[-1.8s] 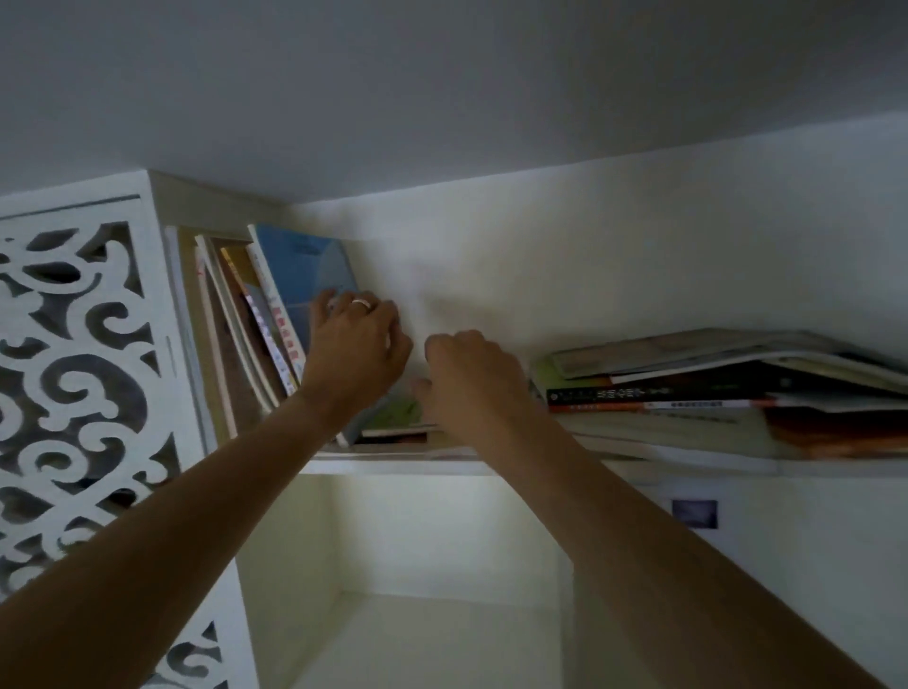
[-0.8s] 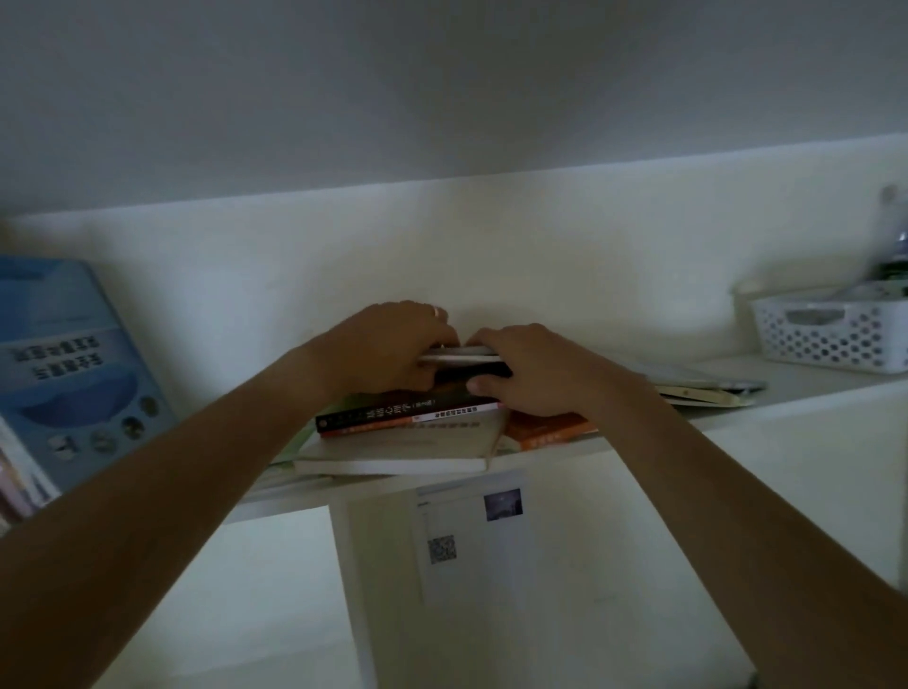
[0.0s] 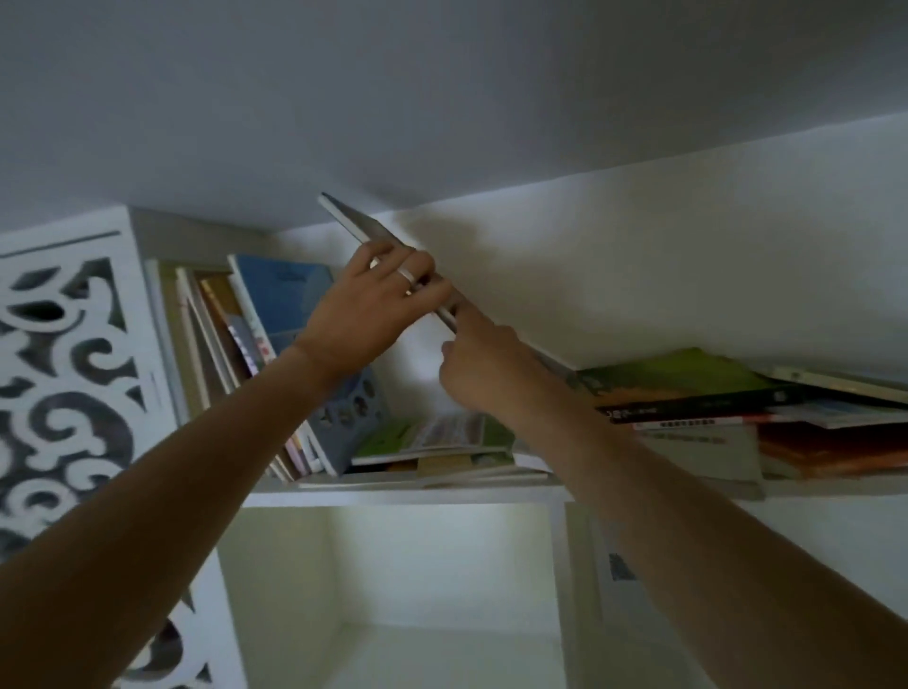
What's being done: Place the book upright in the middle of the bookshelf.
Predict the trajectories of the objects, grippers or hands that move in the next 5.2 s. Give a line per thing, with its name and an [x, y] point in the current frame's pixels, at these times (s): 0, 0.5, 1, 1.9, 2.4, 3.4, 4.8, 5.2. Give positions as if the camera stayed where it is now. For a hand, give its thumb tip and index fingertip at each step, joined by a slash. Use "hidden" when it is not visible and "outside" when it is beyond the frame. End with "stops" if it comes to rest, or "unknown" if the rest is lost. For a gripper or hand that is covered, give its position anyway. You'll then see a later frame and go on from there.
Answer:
gray and brown magazines: [426, 284] [305, 293] [307, 343] [319, 361] stops
green-black book and red-spined book: [688, 389] [688, 389] [688, 389] [656, 404] [665, 373] [646, 385] [637, 402] [646, 388]
bundle of yellow and blue paperbacks: [844, 395] hidden hidden outside outside outside [640, 381] [647, 367]
left hand: [402, 275]/[429, 287] [310, 312]/[324, 309] [359, 384]/[332, 388] [710, 421]/[717, 379] [689, 376]/[714, 341] [699, 385]/[675, 363] [624, 434]/[621, 369] [624, 390]/[635, 334]
right hand: [446, 342]/[444, 294] [316, 359]/[328, 337] [307, 427]/[358, 460] [776, 394]/[800, 383] outside/[895, 356] outside [672, 424]/[633, 371] [642, 392]/[634, 344]

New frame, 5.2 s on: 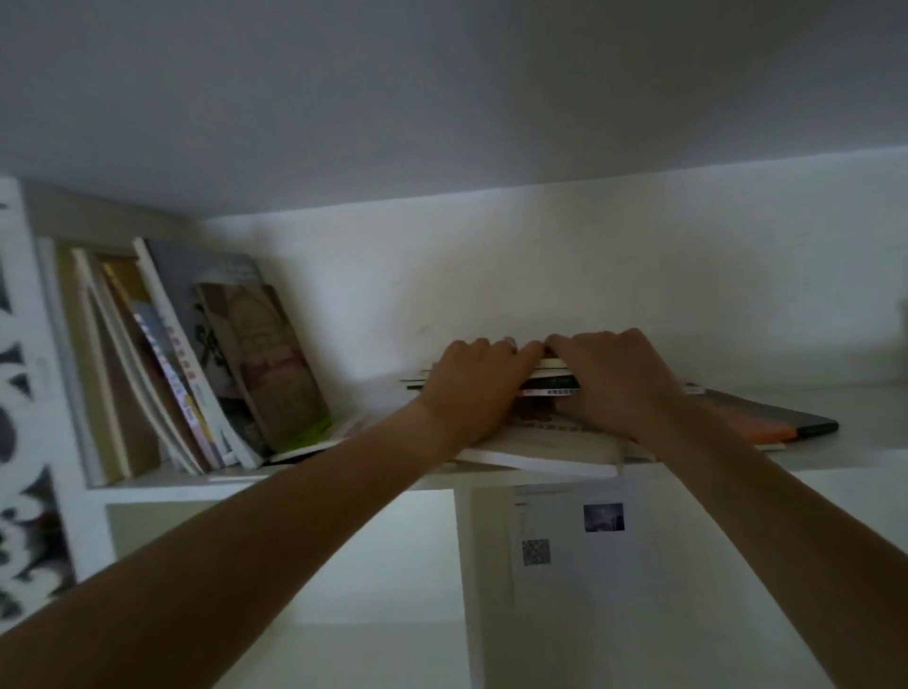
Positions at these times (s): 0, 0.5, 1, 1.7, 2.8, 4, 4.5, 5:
green-black book and red-spined book: [546, 385] [345, 343] [248, 332] [180, 355] [212, 349] stops
bundle of yellow and blue paperbacks: [550, 367] [358, 320] [275, 317] [241, 343] stops
cream book with red title: [539, 446] [539, 446] [539, 446] [539, 446] [539, 427] [362, 344] [261, 328] [290, 335]
green illustrated booklet: [326, 433] [326, 433] [326, 433] [326, 433] [326, 433] [326, 433] [326, 433] [381, 410]
left hand: [529, 386]/[541, 337] [325, 324]/[387, 298] [262, 284]/[317, 289] [257, 319]/[293, 335] [386, 393]/[379, 390] [338, 311]/[350, 294] [350, 361]/[346, 373] [379, 400]/[363, 402]
right hand: [544, 389]/[540, 345] [413, 383]/[419, 307] [294, 380]/[343, 332] [222, 390]/[308, 384] [411, 426]/[474, 414] [427, 410]/[409, 357] [269, 409]/[309, 400] [370, 430]/[374, 431]

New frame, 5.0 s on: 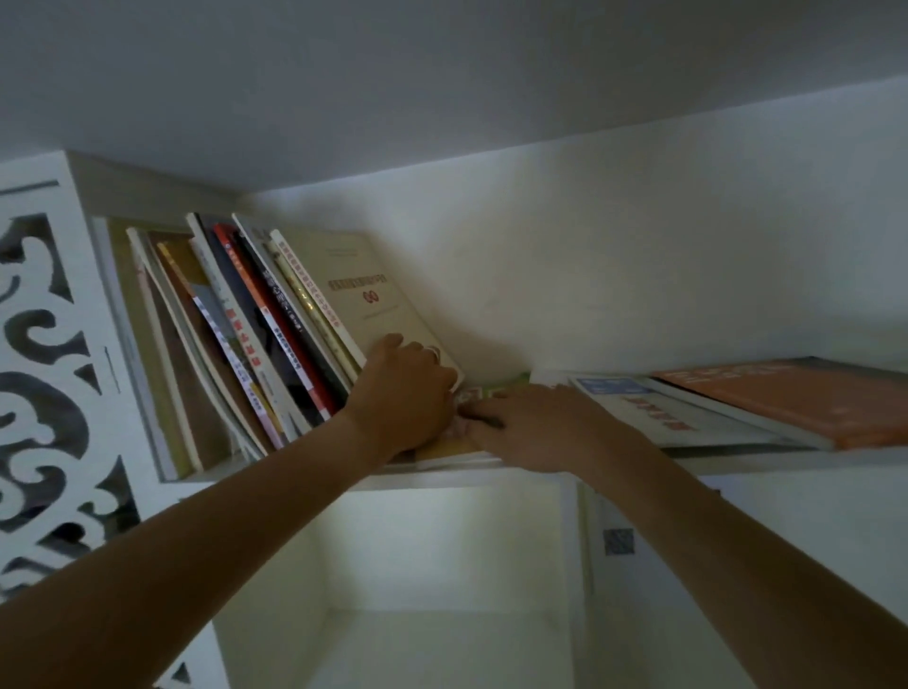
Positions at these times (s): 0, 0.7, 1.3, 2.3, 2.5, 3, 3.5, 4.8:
cream book with red title: [366, 313] [364, 312] [365, 318] [328, 310] stops
green illustrated booklet: [490, 398] [498, 410] [525, 396] [479, 325] [404, 349] [392, 336] [377, 305] hidden
yellow cartoon booklet: [454, 446] [454, 446] [454, 446] [454, 446] [454, 446] [554, 422] [510, 313] [397, 340]
left hand: [455, 383]/[434, 386] [439, 383]/[428, 383] [433, 392]/[424, 395] [412, 259]/[440, 256] [404, 289]/[417, 274] [437, 398]/[437, 381] [461, 351]/[488, 258] [442, 399]/[426, 394]
right hand: [453, 418]/[451, 418] [529, 412]/[512, 401] [586, 386]/[571, 398] [490, 380]/[510, 402] [392, 400]/[426, 409] [536, 494]/[532, 406] [515, 292]/[506, 322] [449, 462]/[494, 454]

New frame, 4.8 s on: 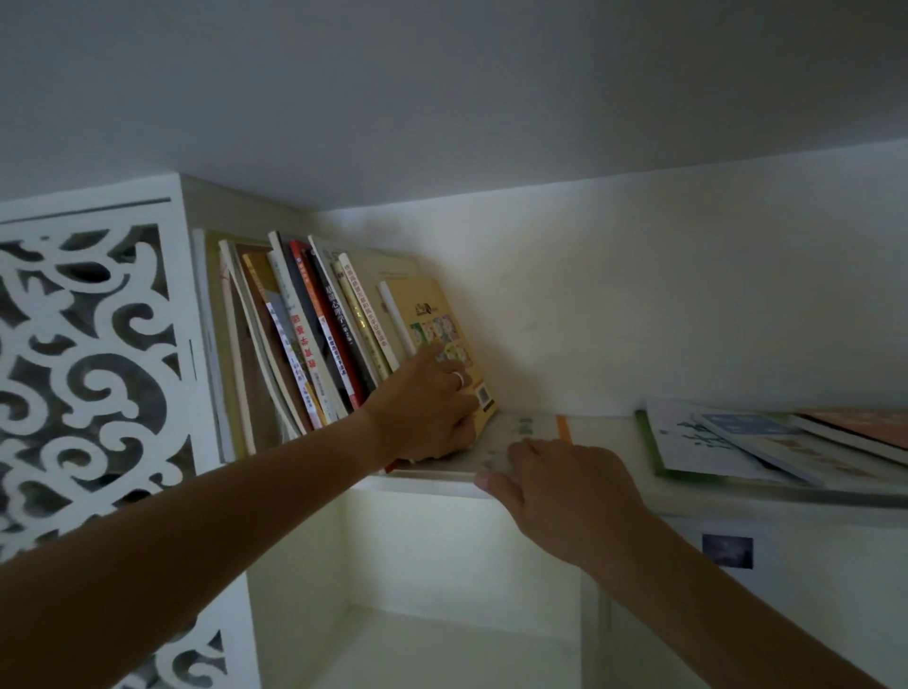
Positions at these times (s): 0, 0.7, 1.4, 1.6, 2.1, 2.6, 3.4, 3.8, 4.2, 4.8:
yellow cartoon booklet: [440, 355] [432, 351] [454, 348] [454, 348] [454, 348] [429, 332] hidden hidden hidden hidden
white magazine with bird picture: [511, 443] [544, 445] [587, 452] [590, 454] [521, 351] [542, 379] [425, 363] [431, 354] stops
white and blue magazines: [766, 448] [766, 448] [766, 448] [766, 448] [766, 448] [766, 448] [766, 448] [766, 448] [758, 447] [844, 477]
orange and black book: [863, 430] [863, 430] [863, 430] [863, 430] [863, 430] [863, 430] [863, 430] [863, 430] outside outside
left hand: [475, 413]/[460, 407] [462, 417]/[451, 406] [559, 526]/[562, 441] [555, 499]/[554, 455] [481, 344]/[490, 356] [474, 403]/[456, 410] [456, 353]/[455, 328] [463, 359]/[439, 364] [718, 446]/[704, 409] [784, 458]/[745, 426]
right hand: [477, 473]/[520, 471] [487, 460]/[497, 450] [621, 373]/[633, 404] [654, 352]/[634, 397] [556, 355]/[555, 374] [540, 368]/[533, 353] [436, 365]/[420, 347] [480, 401]/[482, 416] [781, 398]/[835, 424] [803, 382]/[777, 422]

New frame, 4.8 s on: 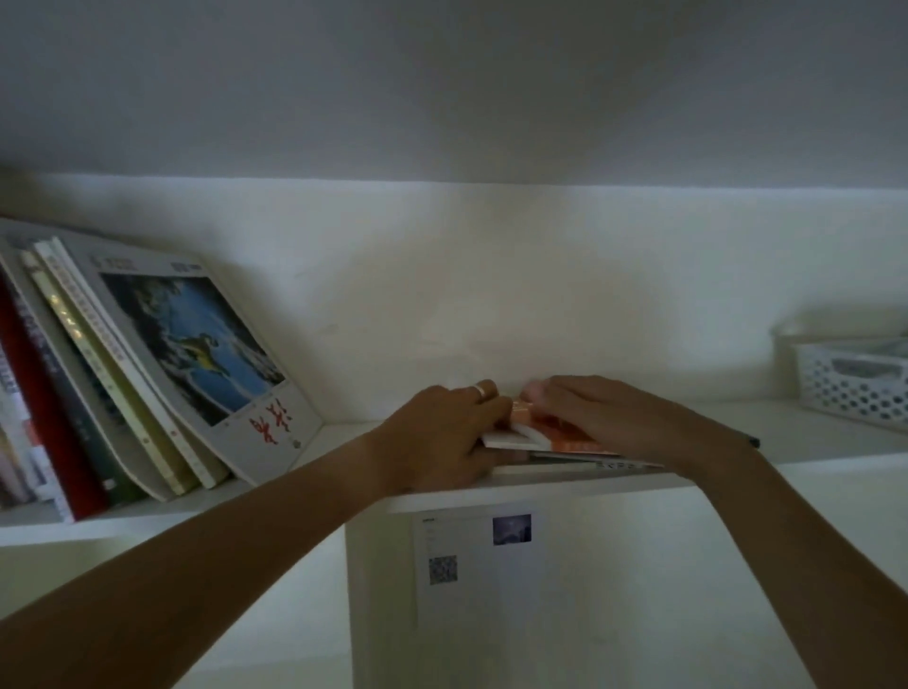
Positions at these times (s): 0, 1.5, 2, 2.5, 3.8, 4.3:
green-black book and red-spined book: [50, 412] [50, 412] [50, 412] [50, 412] [50, 412] outside
white and blue magazines: [575, 456] [238, 337] [228, 360] [210, 333] [196, 333] [168, 344]
orange and black book: [596, 432] [242, 352] [249, 379] [306, 400] [286, 398] [167, 332]
green and cream book: [431, 450] [431, 450] [431, 450] [505, 441] [324, 390] [207, 328]
left hand: [524, 447]/[507, 420] [217, 280]/[120, 229] [202, 309]/[191, 330] [335, 400]/[309, 405] [266, 375]/[254, 343] [71, 352]/[54, 290]
right hand: [525, 381]/[520, 415] [177, 389]/[209, 308] [171, 435]/[198, 357] [426, 479]/[431, 417] [310, 461]/[312, 390] [155, 401]/[221, 341]

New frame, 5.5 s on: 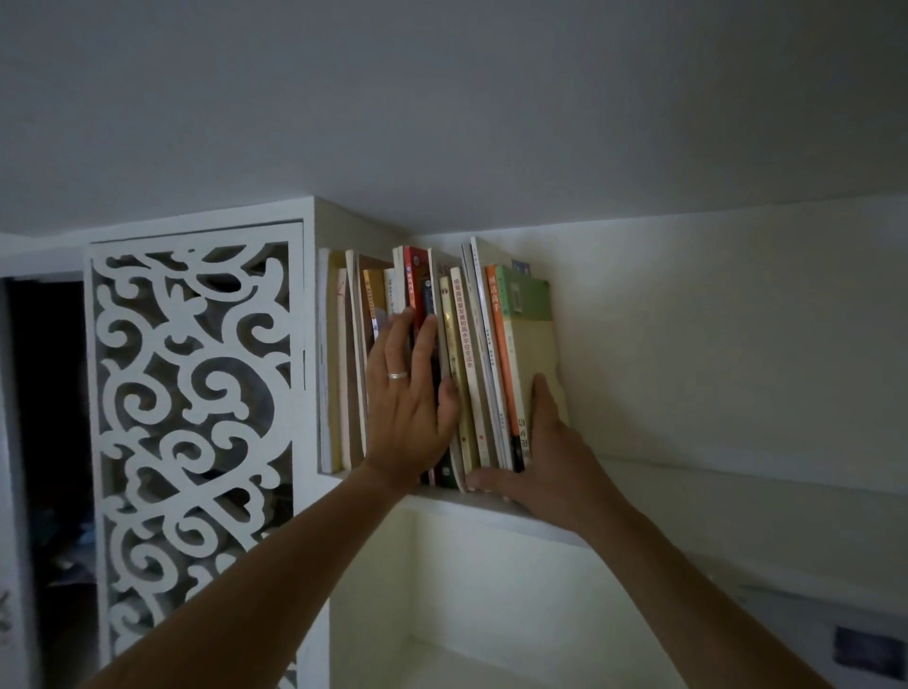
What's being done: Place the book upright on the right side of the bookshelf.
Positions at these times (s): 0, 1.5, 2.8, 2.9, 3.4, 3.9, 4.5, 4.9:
green-black book and red-spined book: [423, 362] [426, 335] [464, 360] [450, 366] [439, 365] [431, 348] stops
bundle of yellow and blue paperbacks: [454, 376] [442, 332] [484, 364] [474, 370] [464, 374] [458, 355] stops
cream book with red title: [471, 369] [455, 330] [499, 369] [492, 375] [483, 378] [479, 369] stops
white magazine with bird picture: [487, 391] [441, 348] [496, 383] [486, 383] [481, 390] hidden hidden hidden
white and blue magazines: [490, 355] [493, 356] [547, 366] [535, 372] [515, 372] [507, 378] stops
orange and black book: [504, 362] [507, 363] [566, 374] [552, 377] [528, 371] [524, 371] [539, 362] [562, 358]
green and cream book: [533, 362] [496, 356] [560, 366] [547, 370] [520, 367] [518, 365] [542, 350] [583, 345]
left hand: [445, 372]/[426, 321] [482, 413]/[481, 348] [505, 407]/[438, 359] [474, 403]/[416, 359] [473, 416]/[412, 346] [500, 397]/[494, 333] [482, 392]/[489, 336] [480, 392]/[488, 335]
right hand: [458, 478]/[532, 366] [458, 470]/[510, 360] [528, 455]/[563, 408] [525, 454]/[558, 408] [496, 438]/[529, 396] [496, 425]/[536, 398] [565, 407]/[585, 366] [545, 417]/[553, 379]

